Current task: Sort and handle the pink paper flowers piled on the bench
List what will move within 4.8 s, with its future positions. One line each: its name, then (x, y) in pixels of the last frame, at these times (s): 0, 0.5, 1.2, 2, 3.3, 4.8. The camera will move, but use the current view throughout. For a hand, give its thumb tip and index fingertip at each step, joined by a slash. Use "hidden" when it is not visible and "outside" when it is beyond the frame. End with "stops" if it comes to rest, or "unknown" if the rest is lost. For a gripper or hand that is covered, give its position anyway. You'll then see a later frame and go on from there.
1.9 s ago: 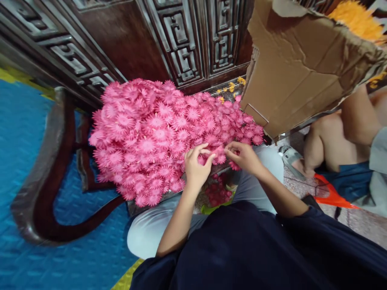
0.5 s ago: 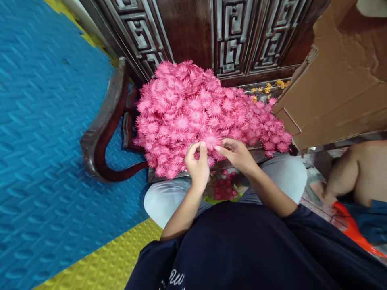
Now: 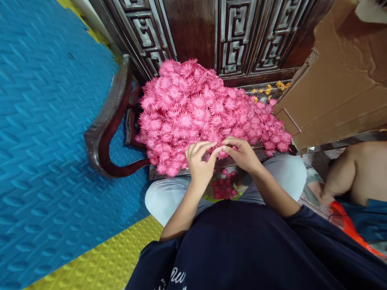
pink paper flower (stacked layers): (218, 146) (218, 149) (222, 147) (232, 127) (223, 136) (222, 147)
left hand: (221, 148)/(217, 145) (217, 150)/(217, 151) (223, 149)/(220, 143) (189, 106)/(182, 103) (224, 139)/(220, 138) (220, 147)/(218, 148)
right hand: (221, 147)/(220, 150) (220, 151)/(219, 155) (224, 148)/(223, 150) (242, 130)/(242, 134) (224, 139)/(224, 140) (225, 146)/(226, 150)

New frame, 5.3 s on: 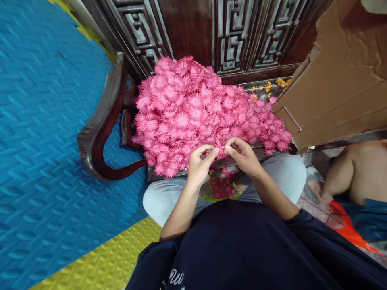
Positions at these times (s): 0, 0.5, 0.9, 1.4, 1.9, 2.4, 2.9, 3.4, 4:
left hand: (219, 148)/(218, 151) (222, 150)/(220, 151) (220, 150)/(222, 151) (218, 151)/(219, 152) (221, 153)/(219, 155) (214, 150)/(213, 155) (169, 137)/(166, 133) (212, 155)/(209, 151) (219, 156)/(215, 158)
right hand: (225, 147)/(226, 149) (226, 146)/(229, 148) (227, 143)/(229, 145) (220, 153)/(222, 149) (222, 152)/(223, 151) (221, 152)/(224, 154) (227, 143)/(229, 146) (217, 148)/(219, 149) (216, 156)/(219, 157)

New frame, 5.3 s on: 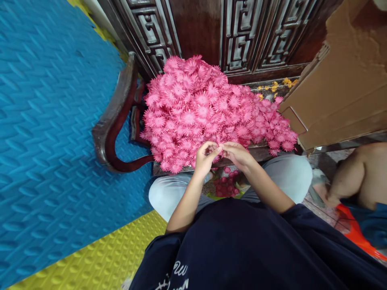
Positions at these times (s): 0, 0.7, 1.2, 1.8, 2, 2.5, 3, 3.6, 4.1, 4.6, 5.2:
left hand: (220, 146)/(217, 147) (186, 137)/(179, 138) (217, 147)/(217, 146) (222, 151)/(220, 150) (218, 147)/(218, 149) (219, 148)/(217, 150) (221, 149)/(220, 152) (225, 147)/(223, 148) (220, 146)/(218, 152) (218, 148)/(217, 148) (220, 149)/(213, 152)

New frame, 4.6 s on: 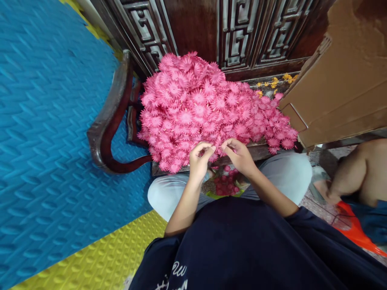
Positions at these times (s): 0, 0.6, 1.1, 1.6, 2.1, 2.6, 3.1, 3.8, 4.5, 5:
pink paper flower (stacked layers): (218, 147) (218, 148) (215, 149) (218, 149) (218, 151) (229, 137) (223, 143) (220, 143) (220, 142) (221, 146)
left hand: (215, 148)/(214, 148) (216, 149)/(210, 152) (211, 146)/(208, 151) (218, 147)/(215, 152) (219, 146)/(216, 152) (170, 137)/(175, 142) (218, 144)/(217, 144) (220, 148)/(216, 153) (222, 150)/(217, 153) (216, 149)/(219, 149)
right hand: (222, 147)/(222, 149) (222, 148)/(223, 150) (220, 148)/(222, 151) (218, 151)/(219, 148) (218, 152)/(219, 152) (236, 138)/(237, 140) (226, 141)/(228, 141) (224, 148)/(222, 147) (225, 149)/(223, 149) (225, 143)/(225, 146)

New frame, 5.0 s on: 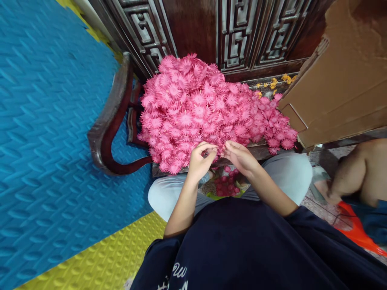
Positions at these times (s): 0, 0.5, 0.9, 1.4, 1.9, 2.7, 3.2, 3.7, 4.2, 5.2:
pink paper flower (stacked layers): (221, 147) (221, 147) (223, 148) (243, 136) (229, 136) (231, 138) (210, 127) (211, 133) (198, 142) (209, 139)
left hand: (216, 150)/(219, 149) (216, 150)/(218, 151) (222, 150)/(218, 155) (173, 124)/(172, 130) (230, 141)/(226, 139) (227, 142)/(224, 144) (209, 135)/(205, 141) (210, 135)/(200, 135) (197, 140)/(188, 139) (209, 139)/(201, 139)
right hand: (225, 144)/(225, 147) (222, 146)/(224, 148) (224, 144)/(225, 146) (247, 130)/(248, 134) (229, 135)/(230, 137) (236, 131)/(236, 136) (251, 127)/(249, 132) (235, 133)/(236, 135) (225, 113)/(226, 116) (209, 143)/(209, 139)

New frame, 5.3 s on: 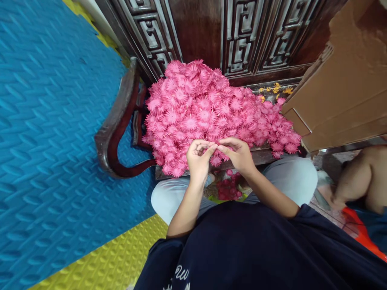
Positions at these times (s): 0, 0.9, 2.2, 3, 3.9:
left hand: (217, 144)/(209, 144) (215, 147)/(207, 145) (215, 148)/(205, 143) (204, 148)/(198, 148) (215, 147)/(214, 147)

